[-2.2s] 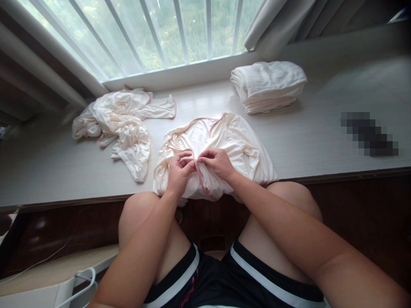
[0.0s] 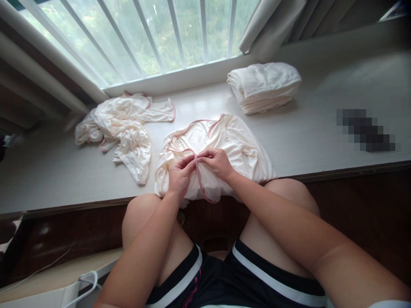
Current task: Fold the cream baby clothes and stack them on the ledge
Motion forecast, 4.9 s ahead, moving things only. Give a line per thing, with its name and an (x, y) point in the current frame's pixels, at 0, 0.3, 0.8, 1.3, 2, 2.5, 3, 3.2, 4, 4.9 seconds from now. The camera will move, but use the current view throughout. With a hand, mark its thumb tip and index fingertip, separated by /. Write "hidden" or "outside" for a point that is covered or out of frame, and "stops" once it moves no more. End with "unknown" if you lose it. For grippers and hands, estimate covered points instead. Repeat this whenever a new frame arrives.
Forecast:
left hand: (197, 161)/(195, 156) (201, 165)/(200, 161) (208, 170)/(207, 167) (203, 164)/(201, 161) (195, 161)/(194, 158) (202, 165)/(199, 159) (203, 163)/(199, 159) (202, 162)/(199, 158) (198, 162)/(197, 158) (182, 171)/(179, 172)
right hand: (196, 160)/(197, 158) (201, 164)/(202, 162) (209, 167)/(210, 166) (200, 162)/(202, 161) (198, 165)/(192, 160) (210, 174)/(202, 164) (208, 172)/(200, 165) (203, 167)/(199, 164) (202, 158)/(202, 159) (234, 164)/(237, 164)

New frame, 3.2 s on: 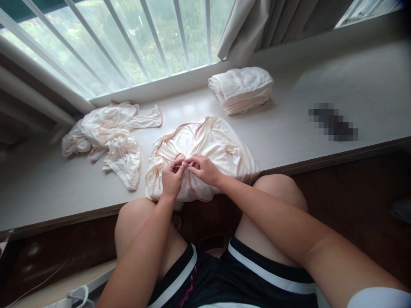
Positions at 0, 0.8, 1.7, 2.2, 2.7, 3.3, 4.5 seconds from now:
cream button-up shirt with pink trim: (198, 161) (196, 162) (202, 165) (202, 165) (193, 164) (188, 166) (195, 168)
left hand: (187, 163)/(185, 160) (184, 163)/(183, 160) (170, 174)/(168, 175) (171, 167)/(170, 160) (175, 161)/(177, 159) (171, 160)/(172, 158) (178, 165)/(175, 160)
right hand: (189, 168)/(184, 165) (187, 160)/(188, 160) (219, 163)/(221, 162) (217, 158)/(217, 158) (200, 155)/(193, 149) (197, 155)/(192, 156) (200, 160)/(200, 158)

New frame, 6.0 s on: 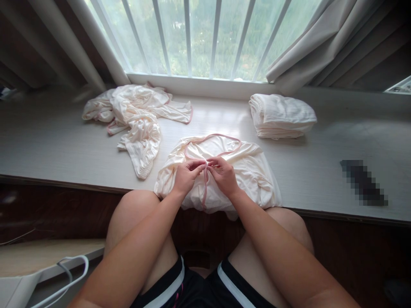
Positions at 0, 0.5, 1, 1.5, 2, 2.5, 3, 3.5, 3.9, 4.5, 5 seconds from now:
cream button-up shirt with pink trim: (213, 175) (214, 174) (214, 174) (215, 175) (221, 174) (223, 175) (224, 176) (223, 175) (223, 175) (224, 179) (220, 178)
left hand: (207, 165)/(206, 163) (208, 167)/(208, 163) (208, 166)/(207, 163) (207, 165)/(206, 161) (207, 166)/(205, 161) (209, 167)/(207, 162) (209, 167)/(205, 161) (210, 166)/(206, 161) (210, 167)/(206, 161) (192, 161)/(188, 160) (178, 164)/(176, 156)
right hand: (208, 167)/(207, 162) (208, 168)/(207, 162) (209, 167)/(208, 160) (207, 166)/(208, 166) (209, 164)/(207, 165) (209, 166)/(207, 167) (210, 165)/(207, 166) (211, 163)/(210, 164) (209, 164)/(210, 165) (223, 160)/(222, 159) (239, 161)/(237, 160)

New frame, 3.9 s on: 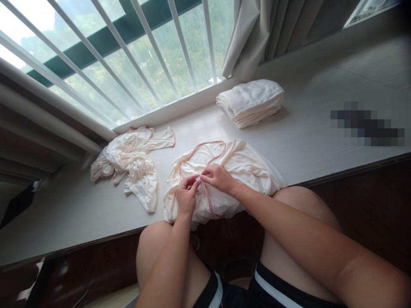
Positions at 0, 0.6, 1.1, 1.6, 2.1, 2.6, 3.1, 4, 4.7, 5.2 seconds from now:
cream button-up shirt with pink trim: (217, 182) (219, 185) (217, 185) (215, 187) (214, 198) (219, 202) (219, 204) (213, 240) (196, 256) (201, 211)
left hand: (200, 180)/(198, 176) (184, 182)/(182, 181) (176, 187)/(172, 182) (170, 184)/(171, 186) (144, 198)/(144, 197) (177, 204)/(177, 196) (189, 191)/(190, 192) (167, 271)/(171, 241) (89, 214)/(108, 207) (133, 182)/(132, 180)
right hand: (201, 177)/(202, 178) (211, 168)/(210, 168) (226, 163)/(224, 162) (235, 167)/(239, 162) (258, 161)/(259, 161) (257, 176)/(258, 171) (239, 177)/(238, 173) (267, 211)/(259, 198) (280, 167)/(281, 171) (256, 131)/(258, 137)

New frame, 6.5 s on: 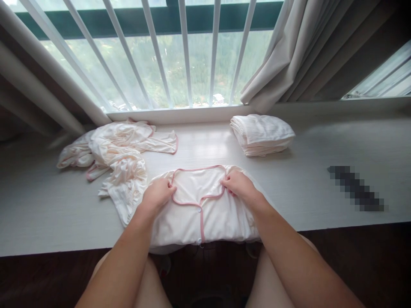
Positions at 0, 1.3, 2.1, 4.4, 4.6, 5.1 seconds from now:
left hand: (176, 187)/(170, 194) (203, 197)/(202, 180) (202, 185)/(199, 170) (203, 188)/(202, 173) stops
right hand: (222, 182)/(228, 187) (215, 178)/(216, 178) (216, 183)/(220, 166) outside outside outside

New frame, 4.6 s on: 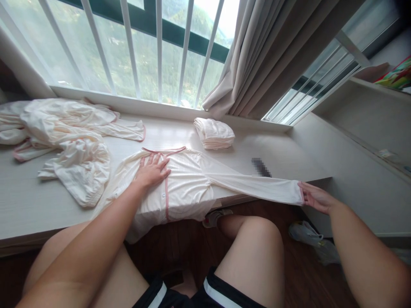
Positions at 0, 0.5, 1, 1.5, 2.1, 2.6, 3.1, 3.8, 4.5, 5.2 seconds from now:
cream button-up shirt with pink trim: (169, 187) (169, 185) (168, 185) (169, 186) (164, 190) (156, 196) (163, 190) stops
left hand: (170, 169)/(169, 158) (170, 169)/(168, 158) (170, 169)/(168, 158) (170, 169)/(169, 158) (166, 164)/(168, 158) (119, 149)/(132, 159) (123, 169)/(124, 158) unknown
right hand: (299, 187)/(294, 185) (280, 207)/(279, 205) (302, 195)/(296, 189) (288, 203)/(287, 197) (292, 129)/(278, 136) (102, 147)/(113, 148) (202, 185)/(200, 176) (205, 186)/(203, 185) (211, 183)/(208, 182) (191, 181)/(193, 170)

